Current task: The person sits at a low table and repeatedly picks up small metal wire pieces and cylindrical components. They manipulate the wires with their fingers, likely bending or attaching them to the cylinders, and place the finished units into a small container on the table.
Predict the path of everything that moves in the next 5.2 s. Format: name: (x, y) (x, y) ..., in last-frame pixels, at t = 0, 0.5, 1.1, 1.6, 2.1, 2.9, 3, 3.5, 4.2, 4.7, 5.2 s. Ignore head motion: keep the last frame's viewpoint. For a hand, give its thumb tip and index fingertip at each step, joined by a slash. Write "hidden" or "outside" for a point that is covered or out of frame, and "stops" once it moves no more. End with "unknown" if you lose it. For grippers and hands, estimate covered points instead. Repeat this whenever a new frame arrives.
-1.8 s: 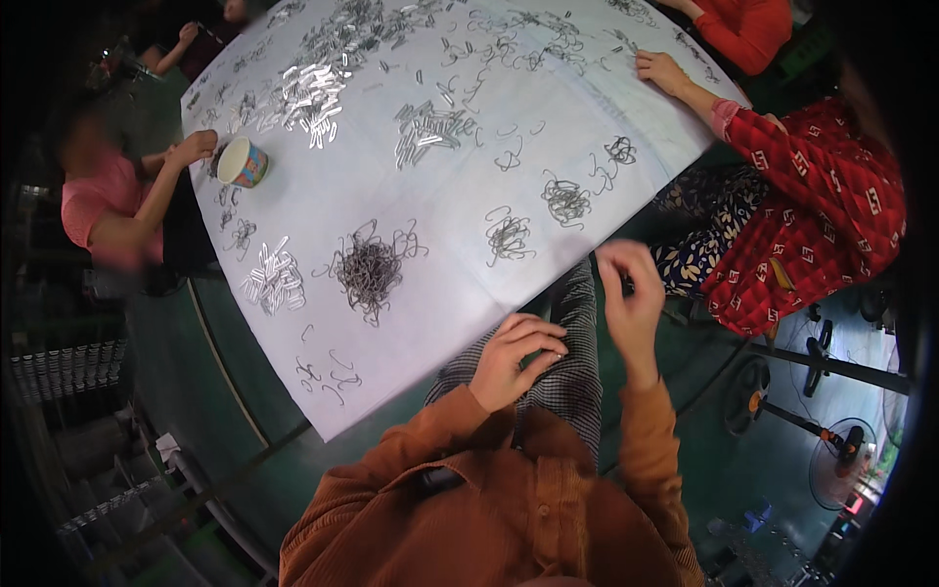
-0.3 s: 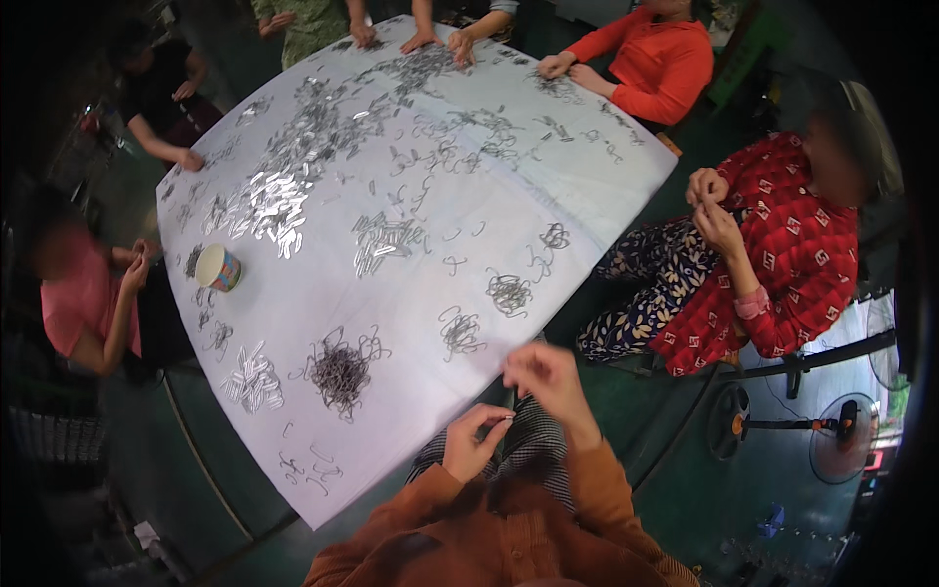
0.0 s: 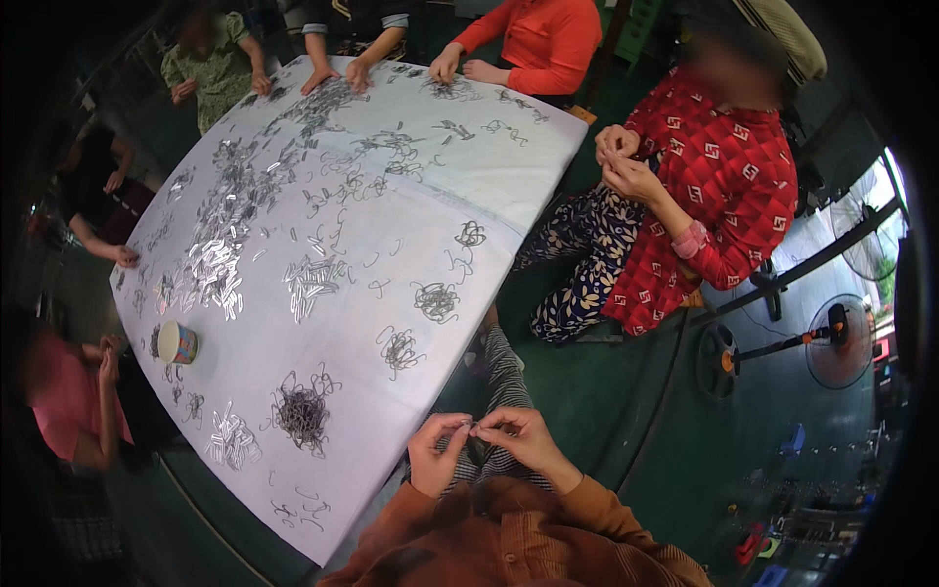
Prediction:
chain of metal hooks and links: (472, 431) (473, 426) (474, 426) (476, 418) (464, 410) (451, 424) (447, 426) (456, 429) stops
flat oval metal link: hidden hidden hidden hidden (305, 311) (307, 316) (323, 328) (450, 418) (451, 419) hidden hidden
left hand: (464, 429)/(464, 418) (468, 433)/(468, 419) (470, 435)/(469, 417) (462, 430)/(452, 392) (311, 323)/(312, 308) (321, 330)/(322, 320) (334, 340)/(333, 329) (449, 428)/(444, 414) (448, 426)/(445, 414) (455, 434)/(456, 426) (455, 427)/(452, 418)
right hand: (480, 432)/(478, 428) (477, 426)/(476, 421) (478, 427)/(478, 423) (487, 416)/(489, 415) (482, 412)/(483, 411) (463, 427)/(464, 423) (463, 428)/(464, 425) (465, 435)/(464, 430) (462, 430)/(462, 427) (462, 355)/(458, 350) (374, 273)/(375, 266)

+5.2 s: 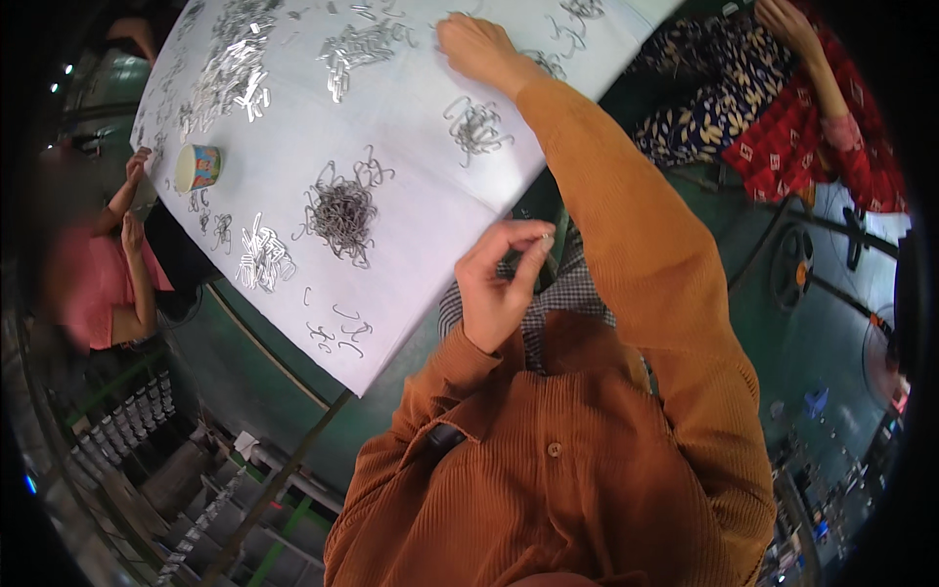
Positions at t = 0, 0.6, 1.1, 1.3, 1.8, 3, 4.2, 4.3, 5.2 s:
chain of metal hooks and links: (547, 244) (556, 226) (570, 228) (584, 235) (586, 226) (553, 236) (561, 257) (563, 260) (563, 238)
flat oval metal link: hidden hidden hidden hidden (342, 79) (492, 224) (559, 255) (561, 258) hidden
left hand: (543, 242)/(542, 229) (550, 226)/(546, 207) (569, 234)/(565, 219) (570, 238)/(569, 221) (349, 85)/(347, 79) (530, 207)/(536, 182) (555, 264)/(560, 248) (557, 265)/(562, 249) (550, 241)/(557, 235)
right hand: (443, 42)/(445, 34) (597, 214)/(591, 212) (579, 225)/(583, 221) (588, 228)/(594, 227) (597, 229)/(600, 229) (565, 247)/(569, 245) (564, 259)/(571, 254) (568, 263)/(574, 256) (497, 41)/(475, 33)

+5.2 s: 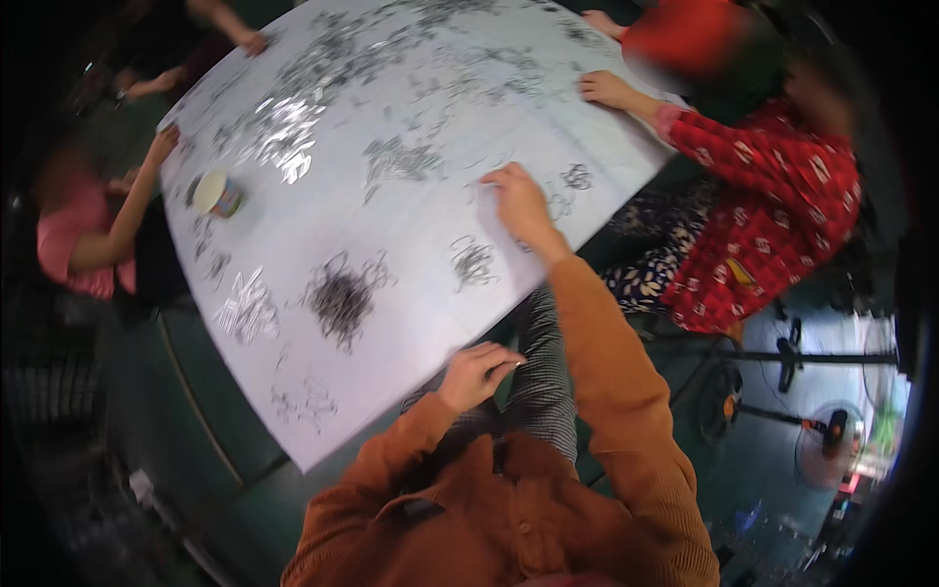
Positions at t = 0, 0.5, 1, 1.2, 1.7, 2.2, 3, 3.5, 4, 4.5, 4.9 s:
chain of metal hooks and links: (521, 362) hidden hidden hidden hidden hidden (525, 371) (559, 358) (546, 352) (538, 342) (519, 358)
flat oval metal link: hidden hidden hidden (363, 195) (363, 195) (363, 195) (363, 195) (363, 195) (363, 195) (353, 183) (478, 332)
bent wire hook: hidden hidden hidden hidden hidden (462, 157) (532, 367) (561, 352) hidden hidden hidden
left hand: (510, 364)/(517, 359) (501, 367)/(510, 362) (505, 370)/(515, 361) (510, 371)/(520, 361) (509, 371)/(520, 358) (511, 363)/(519, 353) (516, 371)/(518, 354) (543, 373)/(548, 356) (420, 260)/(432, 243) (353, 202)/(355, 195) (499, 331)/(501, 319)
right hand: (497, 194)/(483, 184) (446, 159)/(440, 135) (495, 146)/(481, 140) (517, 138)/(508, 133) (484, 166)/(486, 162) (474, 160)/(468, 156) (535, 371)/(538, 369) (565, 366)/(571, 363) (561, 351)/(568, 351) (542, 350)/(548, 348) (524, 360)/(531, 360)

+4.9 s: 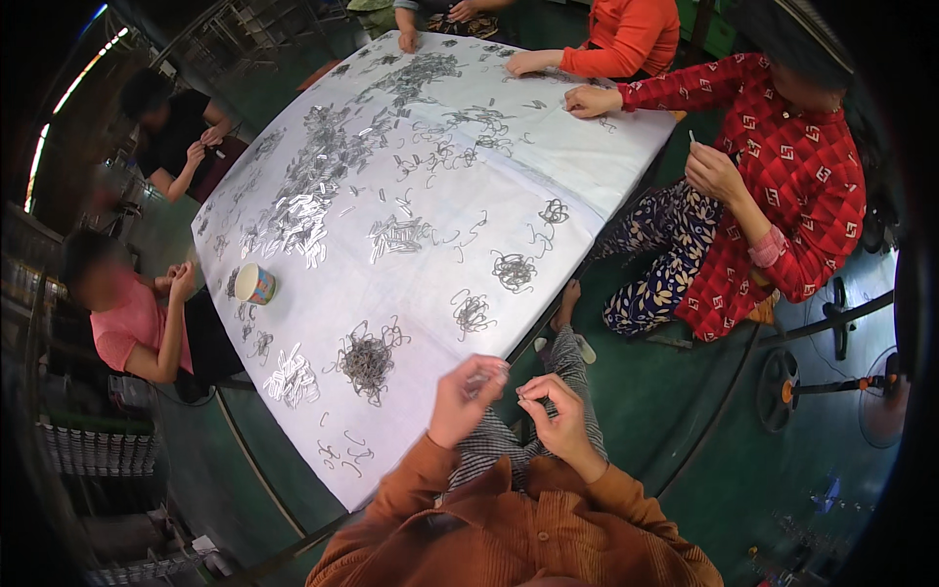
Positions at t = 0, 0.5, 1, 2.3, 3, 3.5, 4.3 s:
flat oval metal link: (478, 382) (516, 389) hidden hidden hidden hidden hidden
bent wire hook: hidden hidden hidden hidden (522, 390) (507, 394) (511, 407)
left hand: (501, 377)/(502, 367) (513, 397)/(516, 385) (524, 401)/(528, 392) (512, 395)/(515, 386) (505, 391)/(506, 381) (497, 398)/(497, 386) (501, 415)/(505, 402)
right hand: (525, 400)/(530, 400) (524, 403)/(527, 398) (480, 258)/(465, 249) (457, 204)/(446, 199) (526, 394)/(526, 392) (507, 401)/(511, 398) (512, 415)/(518, 412)

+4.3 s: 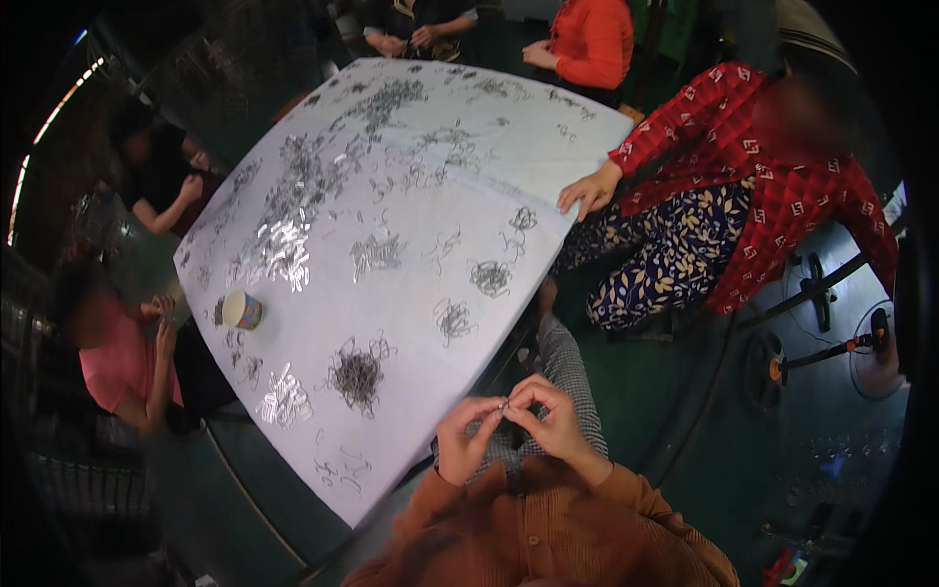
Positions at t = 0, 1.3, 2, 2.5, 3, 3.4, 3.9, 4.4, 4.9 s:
chain of metal hooks and links: (503, 409) (502, 391) (515, 394) (518, 399) (526, 390) hidden hidden hidden hidden
left hand: (496, 415)/(499, 402) (375, 314)/(377, 309) (512, 394)/(508, 383) (515, 400)/(512, 393) (521, 394)/(522, 388) (526, 393)/(524, 388) stops
right hand: (507, 413)/(513, 410) (523, 407)/(528, 405) (522, 407)/(525, 404) (526, 397)/(524, 389) (486, 272)/(474, 263) (468, 223)/(459, 214) (423, 199)/(405, 196) (425, 201)/(410, 206) (428, 216)/(429, 214)

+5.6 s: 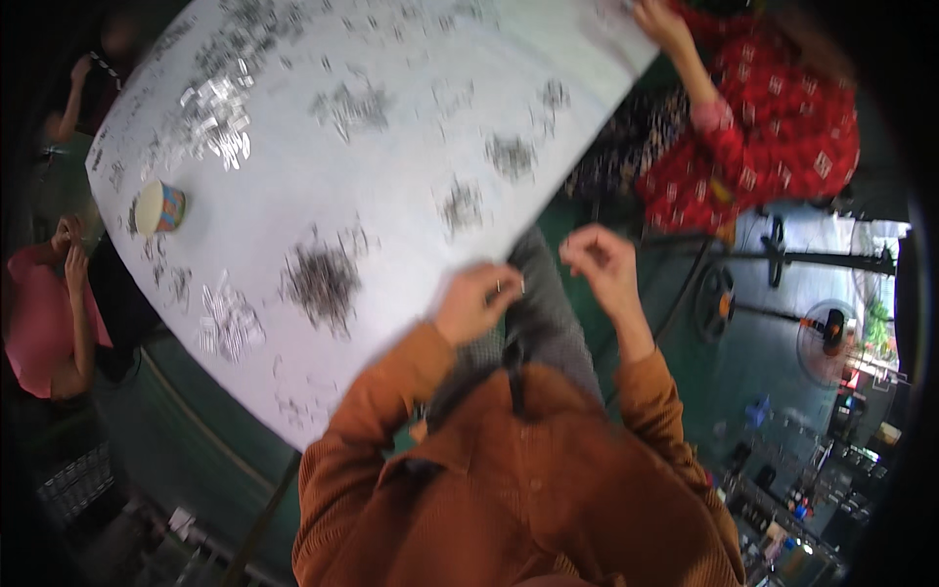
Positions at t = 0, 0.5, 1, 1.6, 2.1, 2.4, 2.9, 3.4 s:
chain of metal hooks and links: (519, 288) (526, 277) (546, 281) (555, 273) (674, 290) (745, 343) (783, 433) (776, 485)
bent wire hook: (476, 161) (550, 264) (553, 260) (559, 260) hidden hidden hidden hidden
left hand: (515, 289)/(517, 283) (523, 278)/(521, 266) (542, 273)/(538, 261) (548, 278)/(547, 260) (585, 236)/(608, 209) (541, 186)/(576, 158) (533, 191)/(572, 169) (528, 187)/(569, 165)
right hand: (565, 251)/(567, 249) (553, 277)/(556, 274) (555, 272)/(558, 269) (563, 269)/(567, 268) (687, 297)/(691, 297) (819, 366)/(818, 364) (860, 466)/(862, 458) unknown

